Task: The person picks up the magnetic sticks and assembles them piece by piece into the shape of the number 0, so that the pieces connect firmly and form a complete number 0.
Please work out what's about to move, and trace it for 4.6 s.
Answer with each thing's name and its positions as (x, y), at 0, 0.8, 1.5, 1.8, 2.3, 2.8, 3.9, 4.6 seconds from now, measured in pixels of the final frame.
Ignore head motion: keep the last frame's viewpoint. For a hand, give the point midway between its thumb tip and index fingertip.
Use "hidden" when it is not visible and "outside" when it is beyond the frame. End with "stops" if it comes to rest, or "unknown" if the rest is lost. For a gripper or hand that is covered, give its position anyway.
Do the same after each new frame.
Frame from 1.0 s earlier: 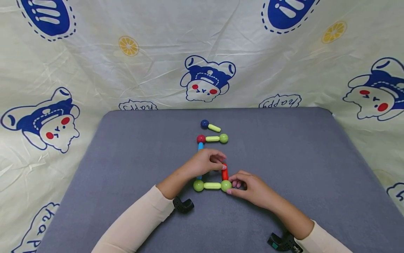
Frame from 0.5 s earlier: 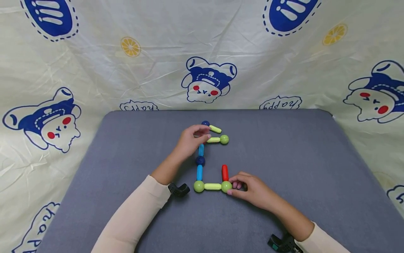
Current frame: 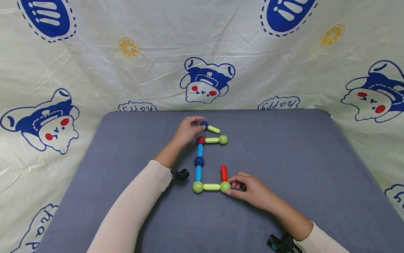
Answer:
dark blue magnetic ball: (205, 125) (204, 125) (202, 125) (200, 125) (197, 119) (208, 125) (222, 158) (223, 161)
left hand: (212, 124) (216, 125) (213, 129) (212, 128) (213, 122) (219, 126) (231, 157) (232, 160)

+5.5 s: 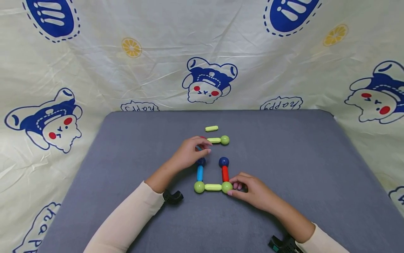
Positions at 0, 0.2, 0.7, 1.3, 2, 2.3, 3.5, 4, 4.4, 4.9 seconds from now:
light green magnetic stick: (211, 129) (211, 129) (211, 129) (211, 129) (211, 129) (211, 129) (212, 128) (216, 121) (219, 127) (221, 138)
left hand: (218, 148) (214, 150) (213, 160) (212, 159) (210, 156) stops
right hand: (233, 188) (234, 188) (234, 188) (235, 188) (237, 152) (233, 137) (219, 129) (222, 122) (225, 128) (227, 138)

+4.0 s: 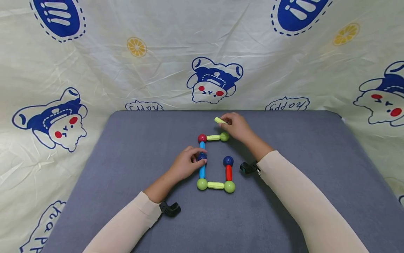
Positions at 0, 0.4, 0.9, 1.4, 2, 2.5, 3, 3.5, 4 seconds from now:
light green magnetic stick: (220, 122) (223, 128) (226, 139) (227, 146) stops
right hand: (227, 123) (229, 129) (232, 138) (234, 145) (233, 146) (232, 139) stops

